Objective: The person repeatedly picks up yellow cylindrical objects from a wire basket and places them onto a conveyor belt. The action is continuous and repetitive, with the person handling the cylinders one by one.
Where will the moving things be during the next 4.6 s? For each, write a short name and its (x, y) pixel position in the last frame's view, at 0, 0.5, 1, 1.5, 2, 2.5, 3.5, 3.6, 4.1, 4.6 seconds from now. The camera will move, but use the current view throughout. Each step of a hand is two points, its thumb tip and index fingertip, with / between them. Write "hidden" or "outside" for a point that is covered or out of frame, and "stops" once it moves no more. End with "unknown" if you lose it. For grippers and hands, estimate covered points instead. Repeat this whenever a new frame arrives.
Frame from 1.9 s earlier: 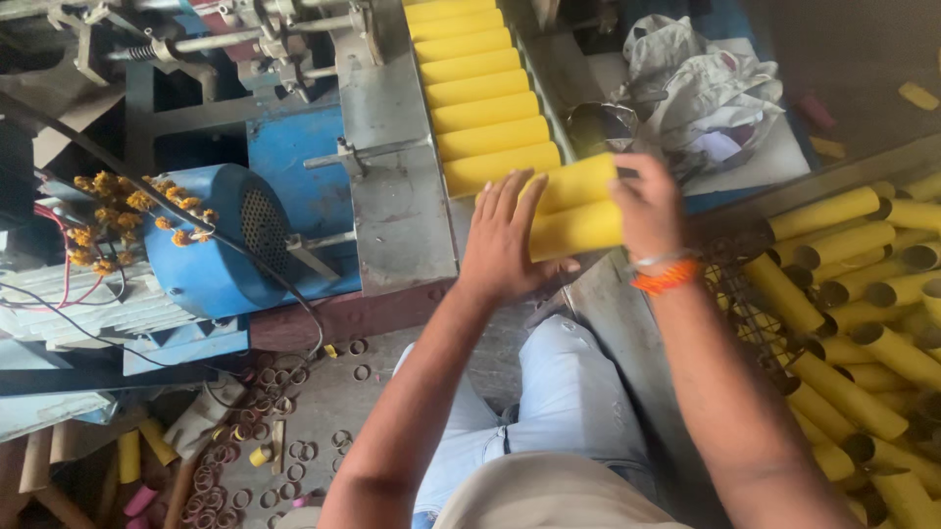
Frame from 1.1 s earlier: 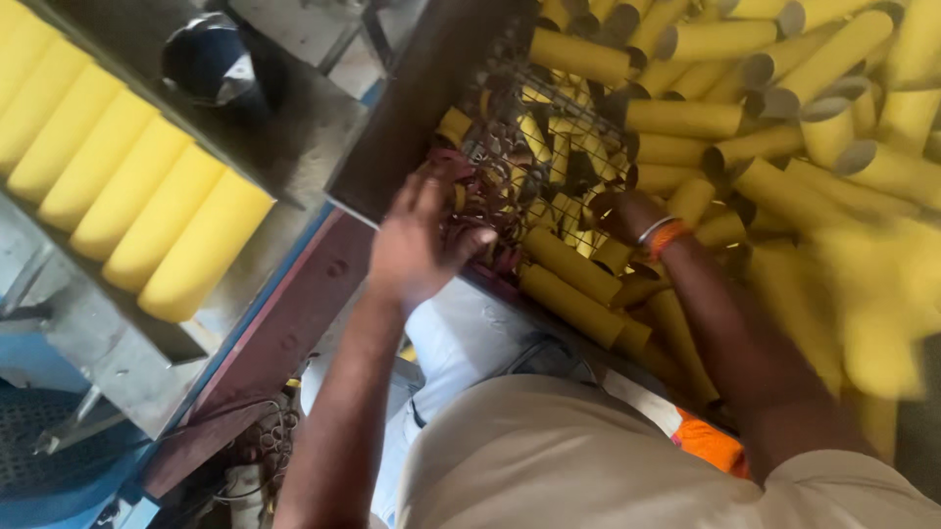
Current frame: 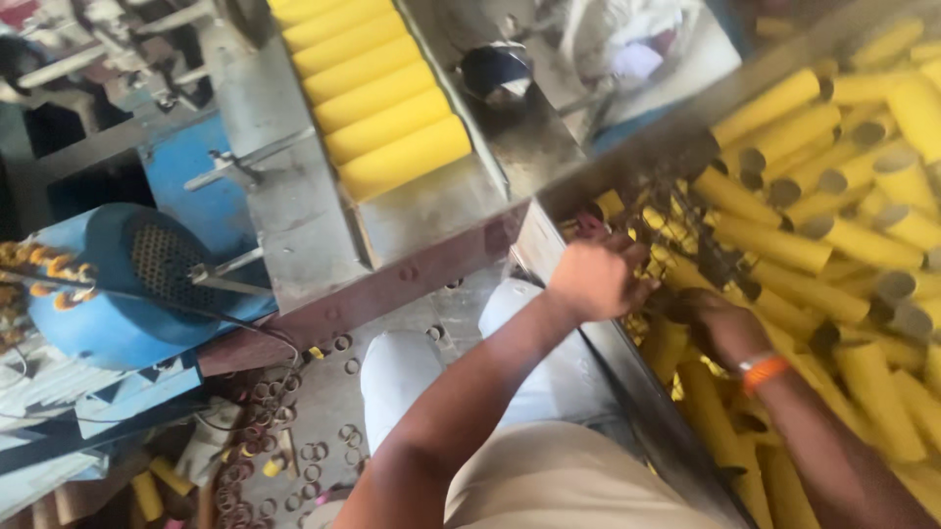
pair of yellow tubes: hidden (636, 259) (483, 256) (424, 191) (377, 145) stops
pair of yellow tubes: hidden hidden hidden hidden (664, 284) (666, 286) (725, 248) (734, 193) (396, 183) (371, 159)
left hand: (652, 284)/(641, 249) (628, 312)/(610, 210) (473, 253)/(455, 163) (462, 234)/(425, 143) (580, 261)/(572, 181) (628, 282)/(632, 253) (637, 329)/(635, 296) (624, 339)/(628, 305) (449, 228)/(396, 128) (462, 233)/(435, 152)
right hand: (696, 324)/(682, 308) (743, 238)/(744, 230) (544, 210)/(536, 181) (470, 166)/(469, 152) (693, 285)/(698, 271) (678, 311)/(739, 300) (788, 245)/(791, 228) (826, 204)/(851, 168) (444, 145)/(432, 126) (619, 297)/(619, 272)

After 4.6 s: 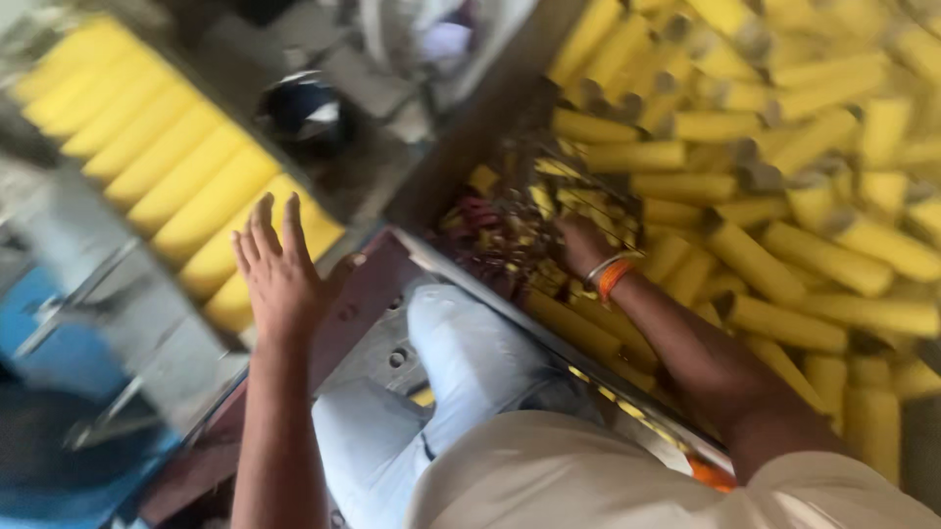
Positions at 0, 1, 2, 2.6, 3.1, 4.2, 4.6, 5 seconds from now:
pair of yellow tubes: hidden (611, 130) (435, 188) (295, 251) (193, 222) stops
pair of yellow tubes: hidden hidden hidden hidden (619, 245) (620, 168) (448, 176) (276, 262)
left hand: (365, 258)/(298, 192) (540, 256)/(530, 224) (468, 343)/(454, 323) (345, 297)/(261, 226) (525, 256)/(495, 185) (541, 255)/(532, 237) (457, 348)/(434, 358) (317, 323)/(243, 310)
right hand: (551, 245)/(542, 221) (641, 135)/(641, 130) (511, 129)/(513, 69) (368, 187)/(368, 173) (637, 253)/(643, 231) (674, 127)/(673, 117) (520, 113)/(515, 72) (317, 186)/(301, 165)

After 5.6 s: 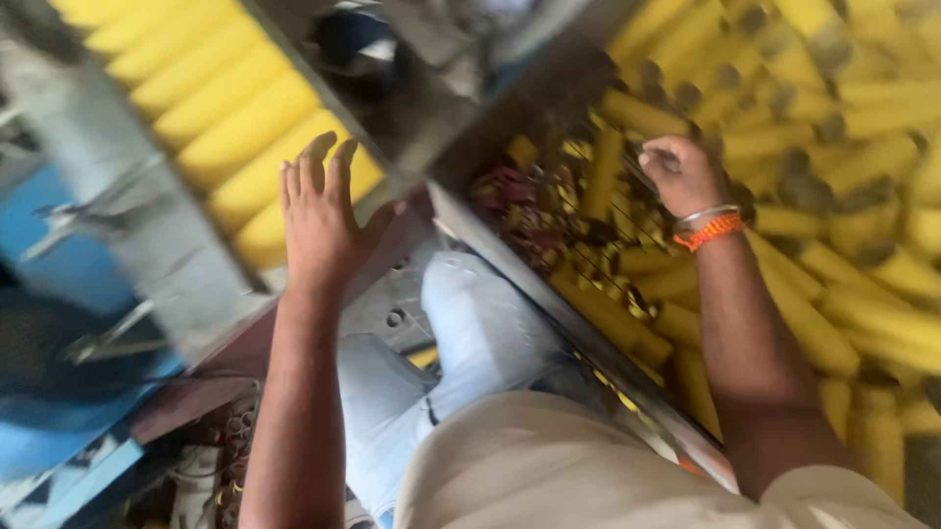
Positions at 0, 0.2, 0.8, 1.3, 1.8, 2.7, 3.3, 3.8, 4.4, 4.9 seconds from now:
pair of yellow tubes: hidden hidden hidden (628, 154) (455, 192) (318, 197) (237, 154) stops
pair of yellow tubes: hidden hidden hidden hidden hidden hidden (607, 161) (624, 160) (693, 245) (598, 195)
left hand: (401, 210)/(353, 143) (544, 232)/(523, 165) (560, 226)/(542, 185) (554, 291)/(555, 263) (432, 324)/(423, 329) (351, 238)/(290, 163) (547, 246)/(537, 181) (545, 230)/(544, 197) (559, 227)/(541, 194) (557, 258)/(555, 230)
right hand: (642, 161)/(645, 151) (642, 236)/(650, 225) (612, 275)/(606, 272) (755, 140)/(737, 112) (539, 153)/(532, 129) (432, 123)/(409, 113) (605, 251)/(610, 226) (618, 210)/(625, 198) (730, 238)/(715, 225) (713, 152)/(696, 137)

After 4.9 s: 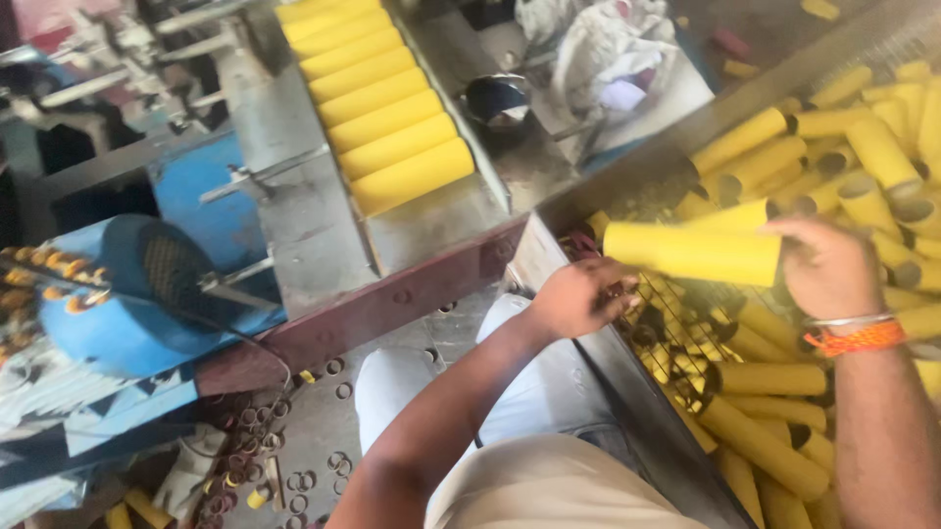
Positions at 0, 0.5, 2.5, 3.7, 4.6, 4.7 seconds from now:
pair of yellow tubes: (691, 247) (443, 189) (340, 52) stops
pair of yellow tubes: hidden hidden (684, 349) (435, 173) (375, 129) (375, 129)
left hand: (633, 301)/(635, 278) (427, 219)/(360, 161) (624, 310)/(625, 291) (454, 222)/(405, 134) (612, 269)/(609, 229) (613, 269)/(609, 231)
right hand: (784, 247)/(769, 231) (519, 152)/(500, 126) (707, 315)/(688, 298) (464, 138)/(463, 130) (594, 318)/(609, 289) (587, 304)/(602, 283)

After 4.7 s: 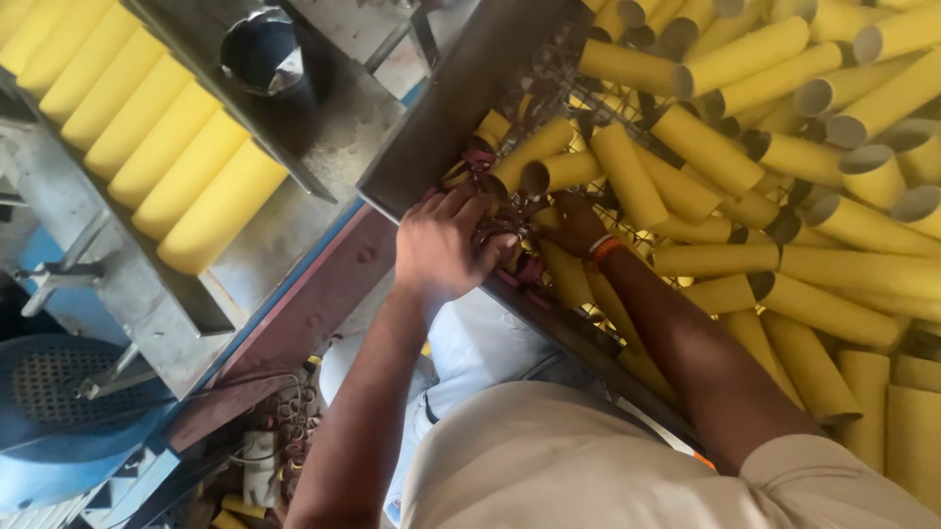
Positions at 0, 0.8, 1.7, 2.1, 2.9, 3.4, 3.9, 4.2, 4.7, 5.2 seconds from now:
pair of yellow tubes: hidden hidden (245, 216) (190, 206) stops
pair of yellow tubes: hidden hidden hidden hidden hidden (563, 183) (350, 199) (231, 272) (257, 226) (190, 222)
left hand: (507, 241)/(487, 198) (519, 239)/(496, 203) (304, 261)/(187, 194) (343, 242)/(253, 170) (474, 184)/(469, 176) (489, 232)/(494, 216) (356, 347)/(352, 337) (271, 339)/(195, 316) (302, 260)/(227, 213) (538, 278)/(516, 214)
right hand: (538, 234)/(548, 202) (540, 197)/(533, 179) (256, 162)/(240, 156) (557, 102)/(557, 88) (514, 192)/(496, 182) (607, 134)/(596, 111) (430, 114)/(408, 51) (303, 158)/(278, 131) (454, 153)/(448, 134) (609, 250)/(598, 234)

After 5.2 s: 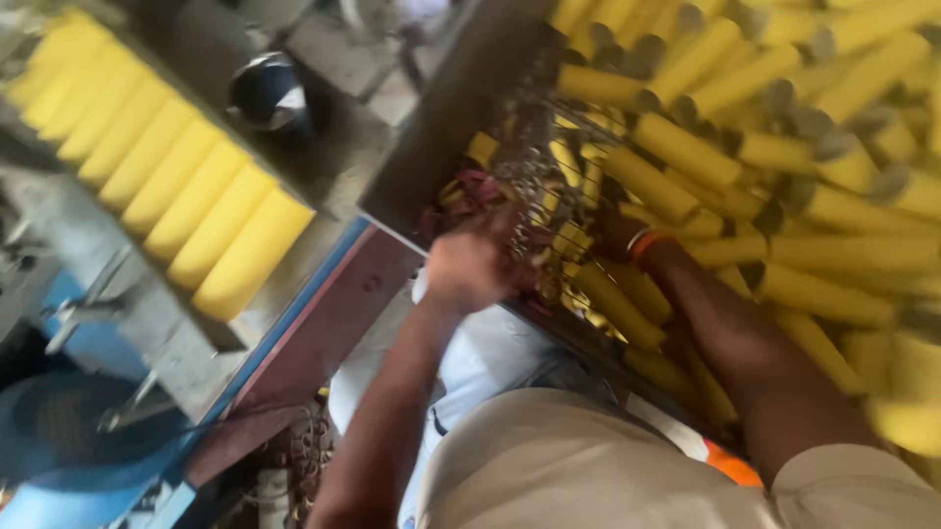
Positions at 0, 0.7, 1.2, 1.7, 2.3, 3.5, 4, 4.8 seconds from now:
pair of yellow tubes: hidden hidden (564, 127) (275, 212) (296, 201) (201, 199) stops
pair of yellow tubes: hidden hidden hidden hidden hidden (583, 120) (566, 172) (381, 132)
left hand: (536, 264)/(512, 204) (546, 261)/(530, 229) (517, 299)/(518, 271) (266, 284)/(164, 251) (328, 244)/(231, 179) (510, 239)/(494, 204) (513, 228)/(499, 190) (317, 295)/(263, 271)
right hand: (599, 245)/(588, 230) (614, 277)/(611, 278) (641, 44)/(640, 35) (309, 145)/(280, 118) (292, 171)/(288, 154) (598, 170)/(593, 161) (593, 110)/(593, 91) (412, 90)/(396, 15)

